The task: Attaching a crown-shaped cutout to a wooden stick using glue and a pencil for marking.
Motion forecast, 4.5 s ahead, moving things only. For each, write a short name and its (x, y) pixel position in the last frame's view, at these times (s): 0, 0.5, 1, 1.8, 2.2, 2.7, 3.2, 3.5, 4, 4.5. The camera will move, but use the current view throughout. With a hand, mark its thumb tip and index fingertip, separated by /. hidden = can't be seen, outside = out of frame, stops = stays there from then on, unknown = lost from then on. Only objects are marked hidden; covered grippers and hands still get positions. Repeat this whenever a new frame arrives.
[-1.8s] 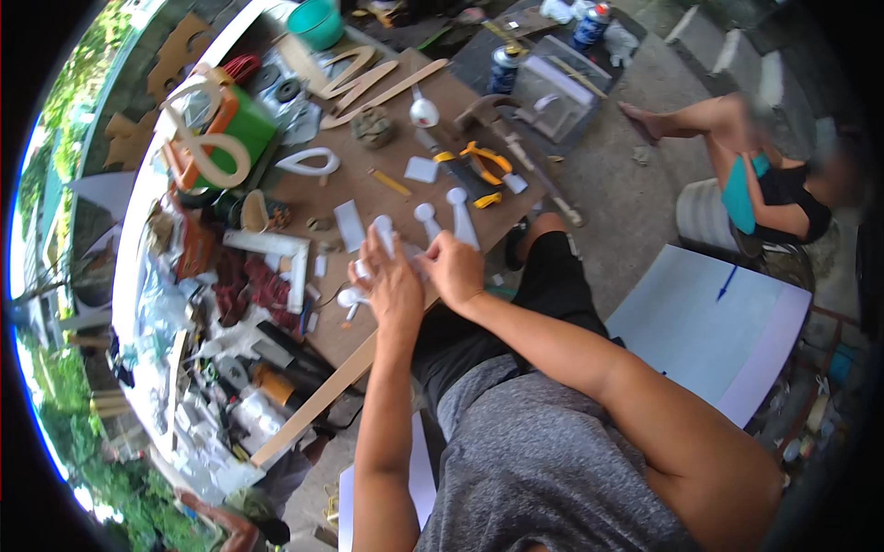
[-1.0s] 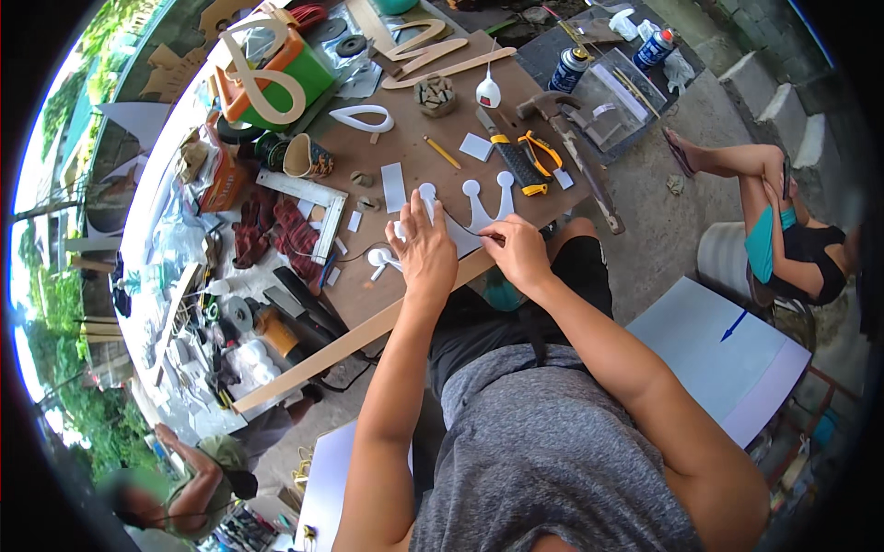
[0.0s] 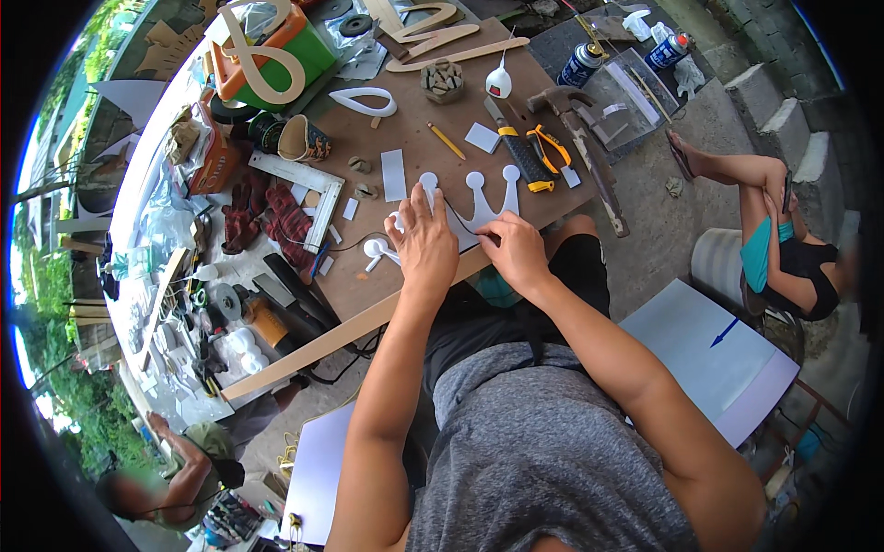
left hand: (441, 231)/(433, 195) (463, 229)/(438, 195) (453, 225)/(438, 197) (457, 226)/(438, 197) (462, 229)/(440, 198) (479, 224)/(440, 196) (479, 222)/(440, 195) (481, 220)/(442, 195) (480, 220)/(441, 194) (484, 235)/(452, 193)
right hand: (482, 238)/(480, 233) (492, 219)/(494, 213) (492, 208)/(494, 201) (481, 184)/(480, 179) (484, 185)/(480, 184) (485, 184)/(481, 183) (485, 183)/(481, 181) (486, 182)/(482, 179) (485, 181)/(479, 178) (505, 190)/(502, 184)

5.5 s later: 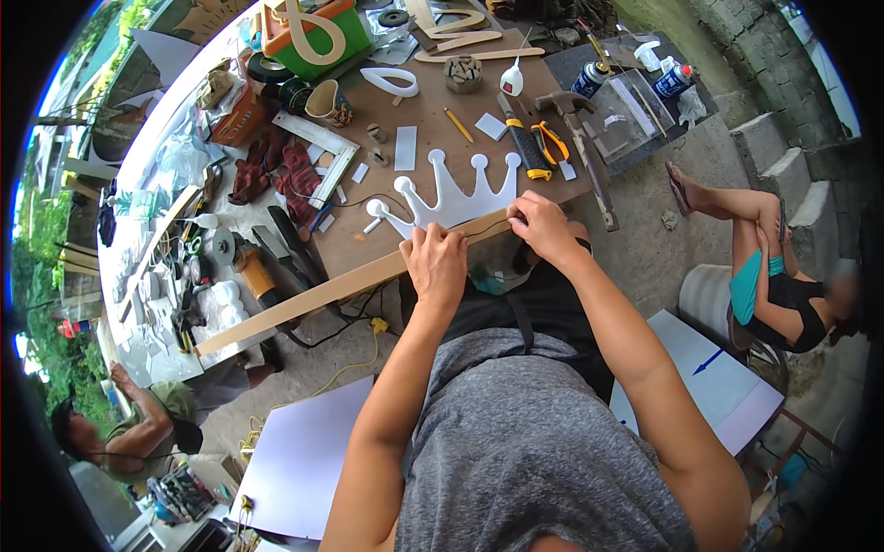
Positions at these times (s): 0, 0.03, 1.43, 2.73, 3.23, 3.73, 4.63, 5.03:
thin black cord: (481, 232) (481, 232) (476, 227) (462, 235) (471, 234) (470, 230) stops
long flat wooden strip: (351, 283) (351, 283) (345, 283) (352, 281) (352, 282) (352, 280) (332, 288) (335, 284)
left hand: (463, 240)/(458, 235) (463, 240)/(459, 234) (445, 230)/(444, 227) (433, 248)/(425, 238) (447, 242)/(440, 236) (439, 235)/(433, 236) (436, 234)/(433, 228) (434, 236)/(431, 229)

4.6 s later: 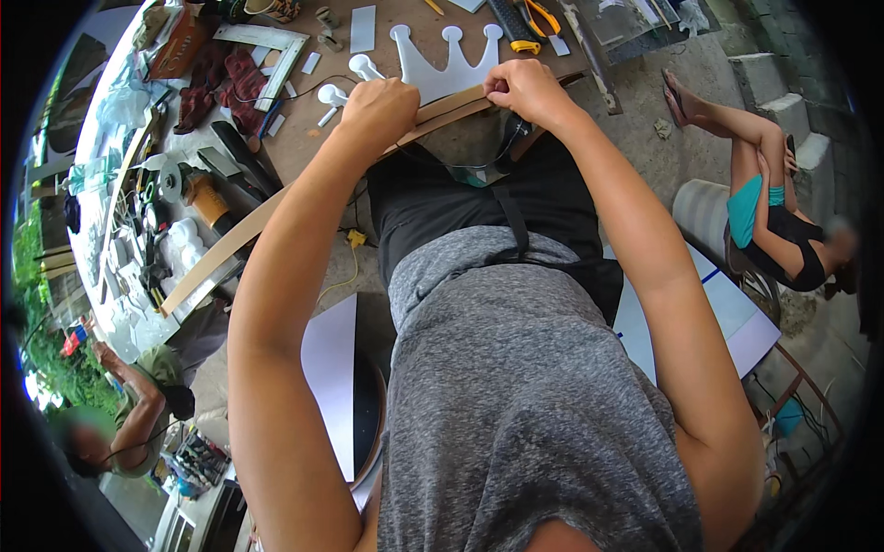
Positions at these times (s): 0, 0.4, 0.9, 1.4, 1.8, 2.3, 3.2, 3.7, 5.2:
yellow pencil: (432, 6) (432, 6) (432, 6) (432, 6) (432, 6) (429, 1) (427, 148) (423, 146) (495, 116)
long flat wooden strip: (287, 197) (291, 193) (288, 195) (289, 193) (305, 185) (302, 191) stops
right hand: (494, 98)/(492, 91) (492, 98)/(490, 91) (493, 98)/(491, 91) (495, 98)/(493, 91) (451, 24)/(453, 18) (442, 9)/(444, 4) (422, 152)/(416, 136) (419, 149)/(414, 135) (484, 119)/(489, 116)

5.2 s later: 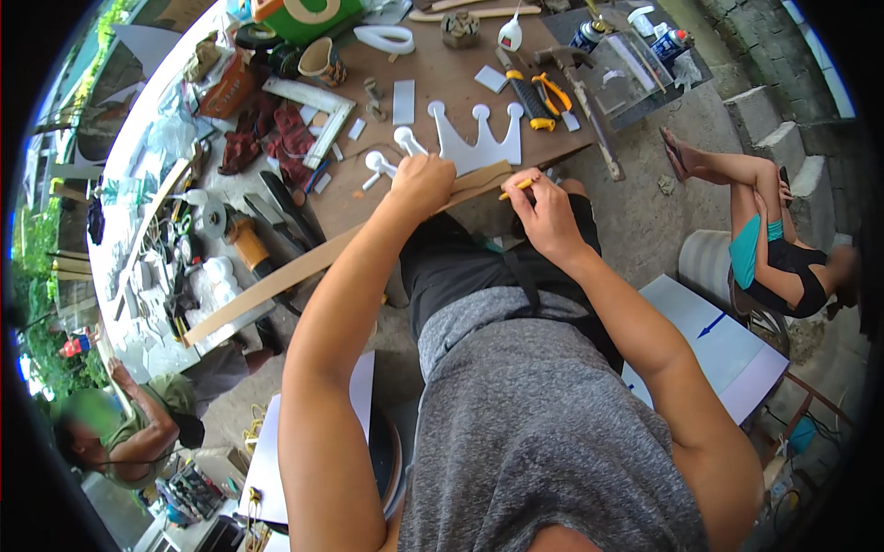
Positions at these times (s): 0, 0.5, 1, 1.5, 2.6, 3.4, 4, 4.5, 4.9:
thin black cord: (472, 188) (466, 210) (465, 212) (428, 207) (420, 187) (421, 190) (403, 171) (412, 185) (413, 185)
yellow pencil: (518, 188) (491, 212) (504, 224) (549, 209) (550, 184) (545, 177) (528, 174) (544, 201) (545, 208)
small grooved gray-brown cylinder: (377, 109) (377, 109) (377, 109) (377, 109) (379, 120) (379, 121) (432, 171) (464, 211) (460, 217)
left hand: (437, 187)/(434, 187) (450, 220)/(445, 212) (450, 219)/(450, 212) (409, 175)/(416, 158) (388, 136)/(380, 115) (391, 136)/(385, 118) (465, 183)/(450, 151) (472, 219)/(467, 185) (466, 225)/(462, 197)
right hand: (509, 190)/(513, 187) (496, 209)/(488, 193) (496, 228)/(483, 217) (526, 209)/(520, 205) (525, 185)/(526, 187) (520, 180)/(518, 183) (500, 175)/(493, 165) (517, 199)/(507, 185) (520, 203)/(508, 189)

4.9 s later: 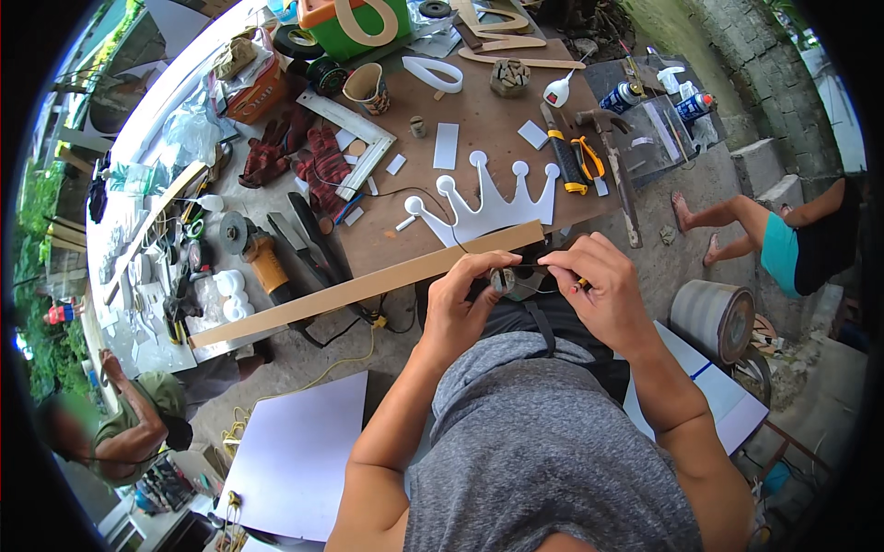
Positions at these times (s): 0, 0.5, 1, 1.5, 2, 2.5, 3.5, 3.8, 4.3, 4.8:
yellow pencil: (581, 283) (584, 282) (587, 285) (586, 285) (568, 301) (577, 286) (565, 299) (544, 331) (554, 274) (567, 296)
small grooved gray-brown cylinder: (501, 280) (504, 281) (510, 286) (510, 286) (499, 270) (510, 281) (512, 272) (507, 263) (517, 296) (520, 332)
left hand: (501, 284)/(502, 259) (504, 287)/(503, 260) (508, 291)/(505, 266) (507, 291)/(506, 266) (505, 282)/(498, 255) (512, 285)/(502, 260) (519, 288)/(505, 261) (509, 272)/(497, 253) (512, 306)/(516, 278) (516, 346)/(527, 313)
right hand: (557, 273)/(550, 260) (562, 275)/(553, 259) (564, 277)/(554, 262) (562, 277)/(554, 262) (551, 284)/(545, 266) (556, 281)/(543, 260) (546, 283)/(542, 262) (545, 304)/(540, 285) (533, 285)/(528, 275) (529, 304)/(514, 303)

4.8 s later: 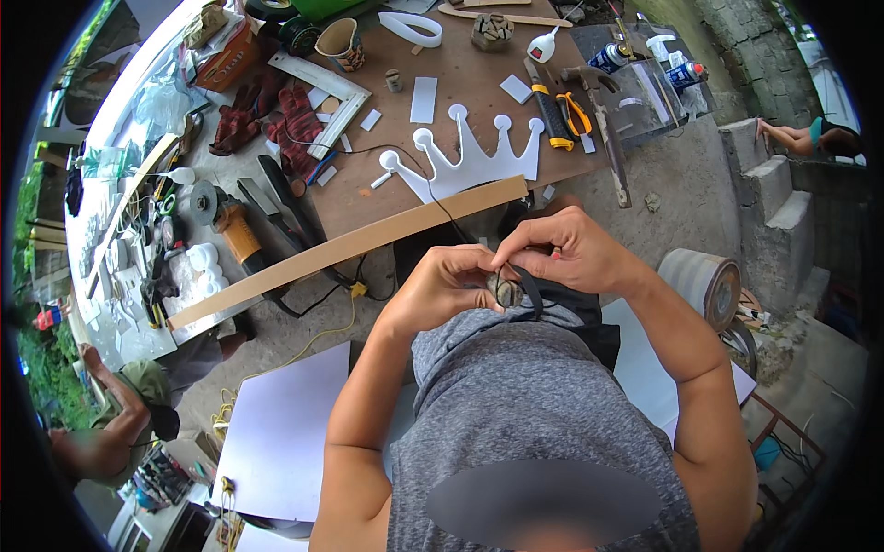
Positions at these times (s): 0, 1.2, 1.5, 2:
yellow pencil: (555, 253) (526, 284) stops
small grooved gray-brown cylinder: (506, 291) (507, 317) stops
left hand: (501, 307)/(512, 272) (498, 329)/(513, 302) stops
right hand: (515, 261)/(499, 260) (519, 304)/(515, 294) stops

